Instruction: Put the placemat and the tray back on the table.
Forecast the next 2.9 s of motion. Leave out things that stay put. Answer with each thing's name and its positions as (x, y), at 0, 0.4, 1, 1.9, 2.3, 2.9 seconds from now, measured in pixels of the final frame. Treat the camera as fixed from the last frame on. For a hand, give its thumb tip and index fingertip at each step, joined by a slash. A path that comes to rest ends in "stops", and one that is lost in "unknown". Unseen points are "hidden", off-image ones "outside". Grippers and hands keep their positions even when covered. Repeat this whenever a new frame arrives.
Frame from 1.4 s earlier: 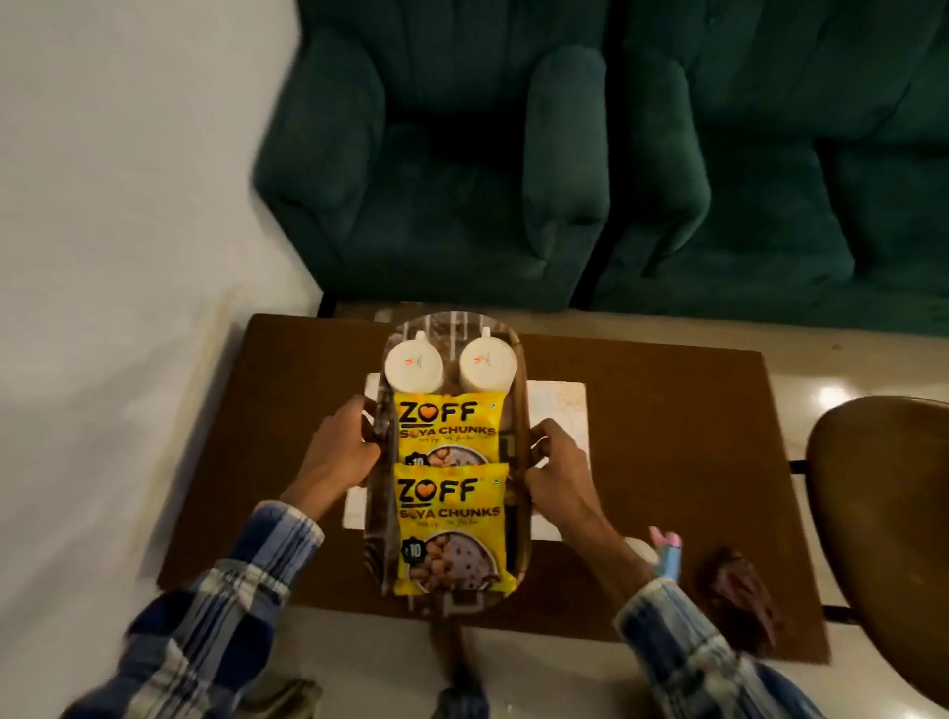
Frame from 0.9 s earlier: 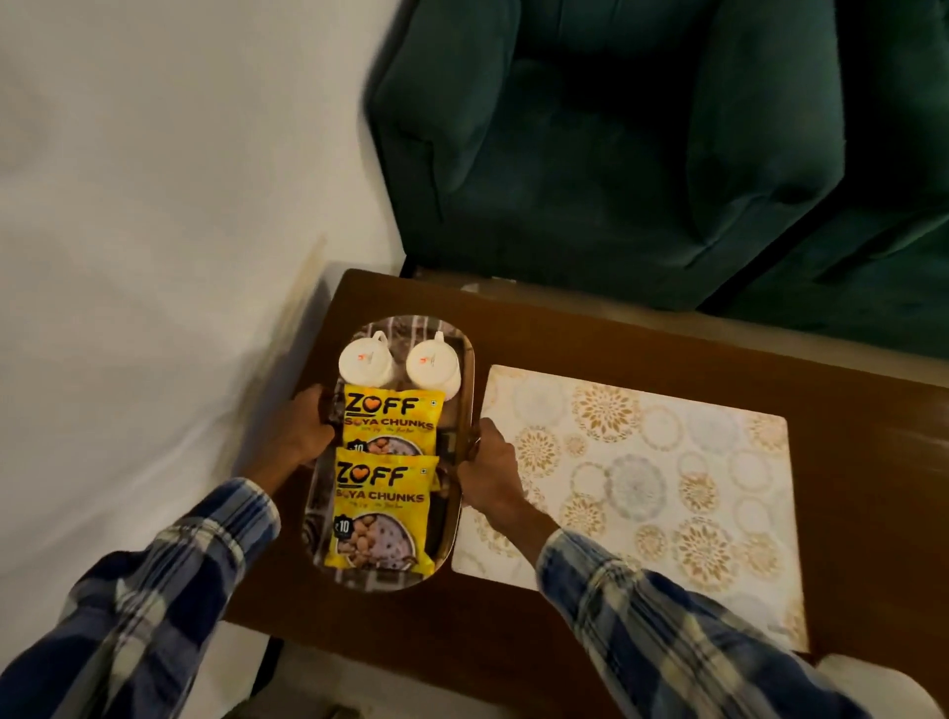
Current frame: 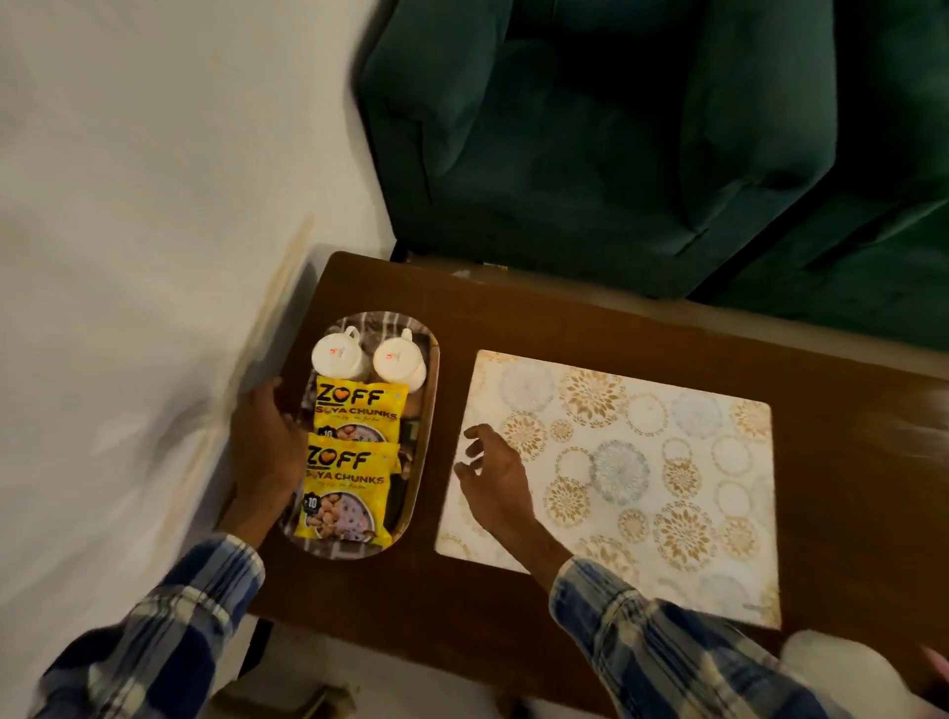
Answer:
white spray bottle with blue and pink nozzle: (857, 676) (857, 676) (811, 651) outside outside outside
left hand: (287, 419)/(280, 386) (647, 553)/(646, 492) outside/(948, 657) outside unknown
right hand: (460, 465)/(463, 438) (796, 565)/(820, 492) outside outside outside outside

